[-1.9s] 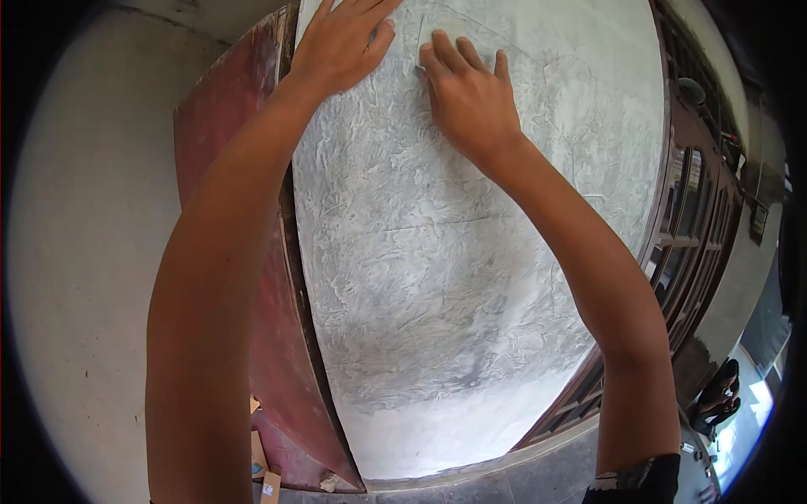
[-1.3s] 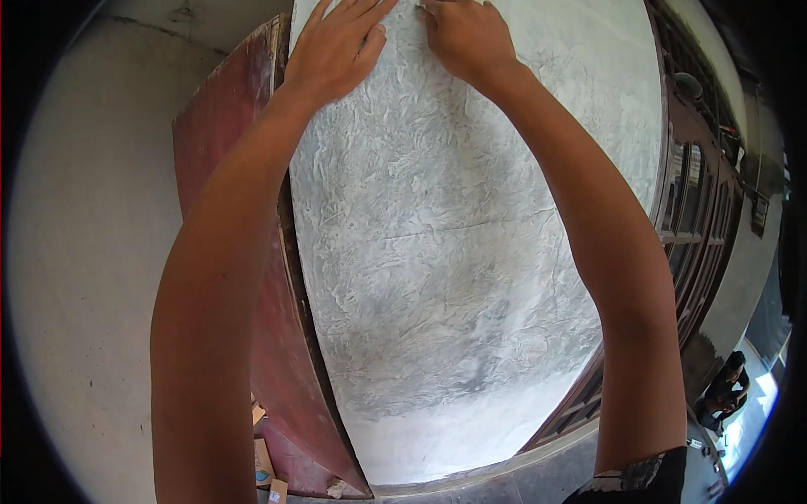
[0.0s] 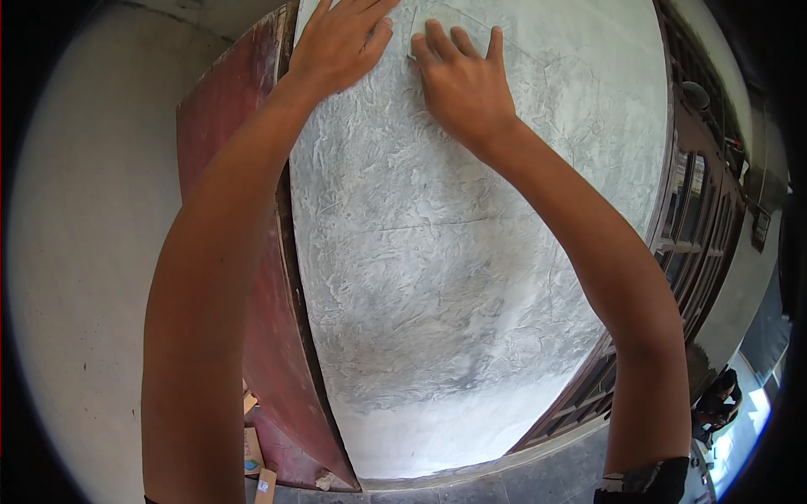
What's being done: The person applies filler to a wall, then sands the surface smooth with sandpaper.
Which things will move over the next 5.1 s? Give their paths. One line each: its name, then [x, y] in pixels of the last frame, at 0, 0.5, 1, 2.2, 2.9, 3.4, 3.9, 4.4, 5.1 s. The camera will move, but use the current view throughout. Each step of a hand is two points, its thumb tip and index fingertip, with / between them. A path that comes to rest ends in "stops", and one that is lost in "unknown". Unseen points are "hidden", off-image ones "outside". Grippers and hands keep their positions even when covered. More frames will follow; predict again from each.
grey sandpaper sheet: [435, 28] [437, 14] [439, 1] [431, 27] [443, 20] [453, 19] outside outside outside
right hand: [435, 55]/[428, 39] outside [431, 25]/[433, 16] [421, 48]/[422, 22] [432, 45]/[431, 17] [442, 54]/[438, 29] [444, 16]/outside [435, 25]/[438, 4] [443, 4]/outside

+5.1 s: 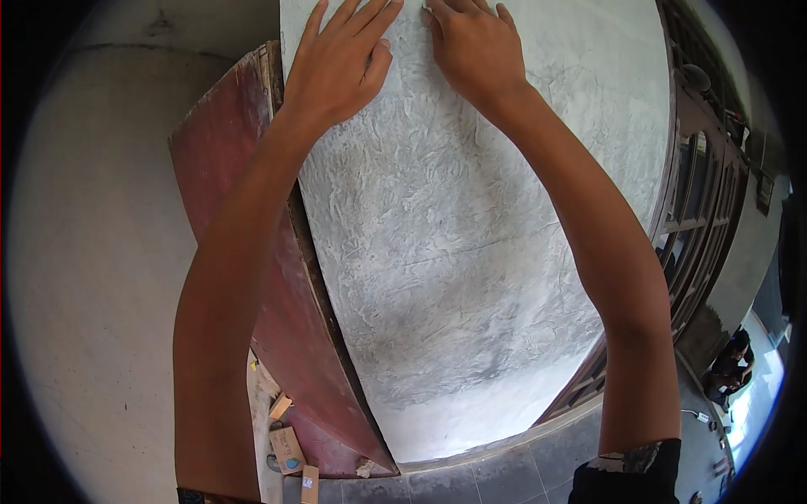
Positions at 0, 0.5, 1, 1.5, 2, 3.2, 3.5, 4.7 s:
grey sandpaper sheet: [431, 5] [431, 58] [443, 23] [428, 6] [453, 47] [448, 74] [438, 9] [442, 33]
right hand: [438, 28]/[440, 4] [430, 84]/[423, 52] [433, 64]/[430, 39] [438, 38]/[429, 14] [435, 75]/[433, 51] [433, 98]/[433, 74] [426, 40]/[422, 16] [436, 63]/[435, 43]

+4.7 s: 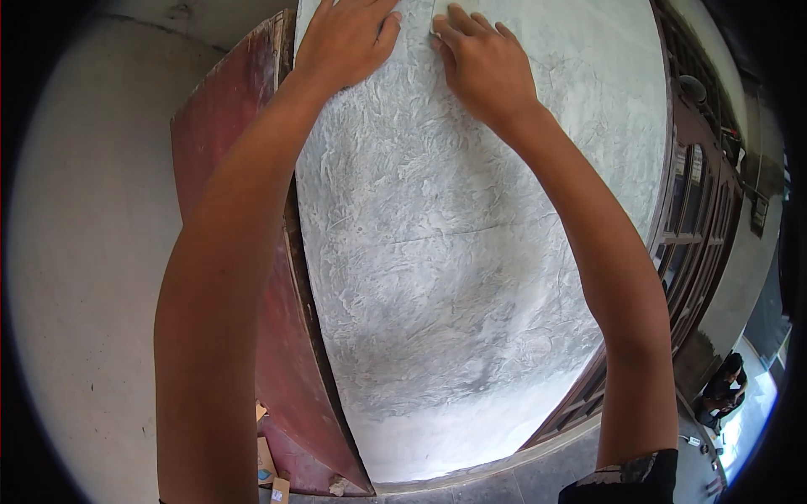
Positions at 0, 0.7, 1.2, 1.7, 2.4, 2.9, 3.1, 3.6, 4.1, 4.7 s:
grey sandpaper sheet: [450, 15] [451, 28] [452, 38] [444, 5] [435, 13] [427, 28] [423, 34] [426, 17] [429, 1] [440, 3]
right hand: [443, 41]/[443, 25] [441, 12]/[443, 1] [437, 57]/[438, 34] [438, 30]/[439, 8] [430, 37]/[428, 21] outside [418, 48]/[422, 32] outside [427, 13]/[435, 7] [443, 10]/outside

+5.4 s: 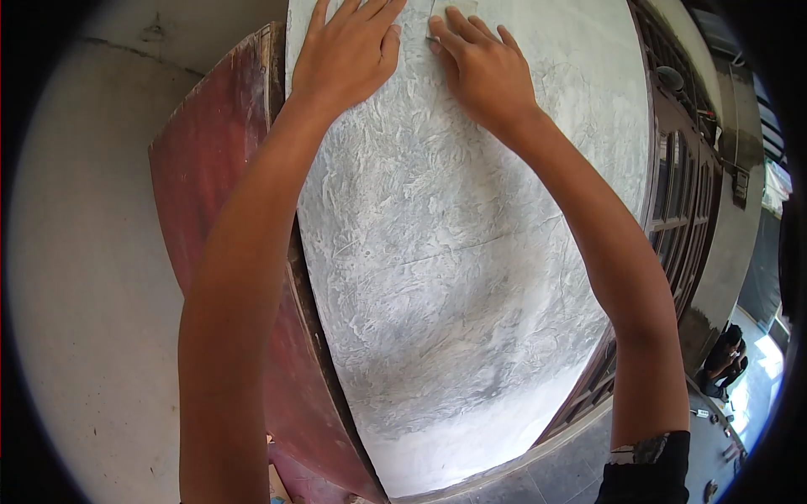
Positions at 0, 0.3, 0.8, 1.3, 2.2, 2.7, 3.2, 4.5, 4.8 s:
grey sandpaper sheet: [449, 16] [449, 50] [431, 5] [433, 8] [432, 23] [427, 24] [421, 26] hidden [445, 21]
right hand: [439, 41]/[436, 22] [434, 67]/[435, 48] [436, 22]/[437, 14] [430, 22]/[433, 16] [428, 52]/[423, 30] [451, 0]/outside [419, 45]/[414, 30] [432, 15]/[436, 8] [432, 49]/[433, 34]

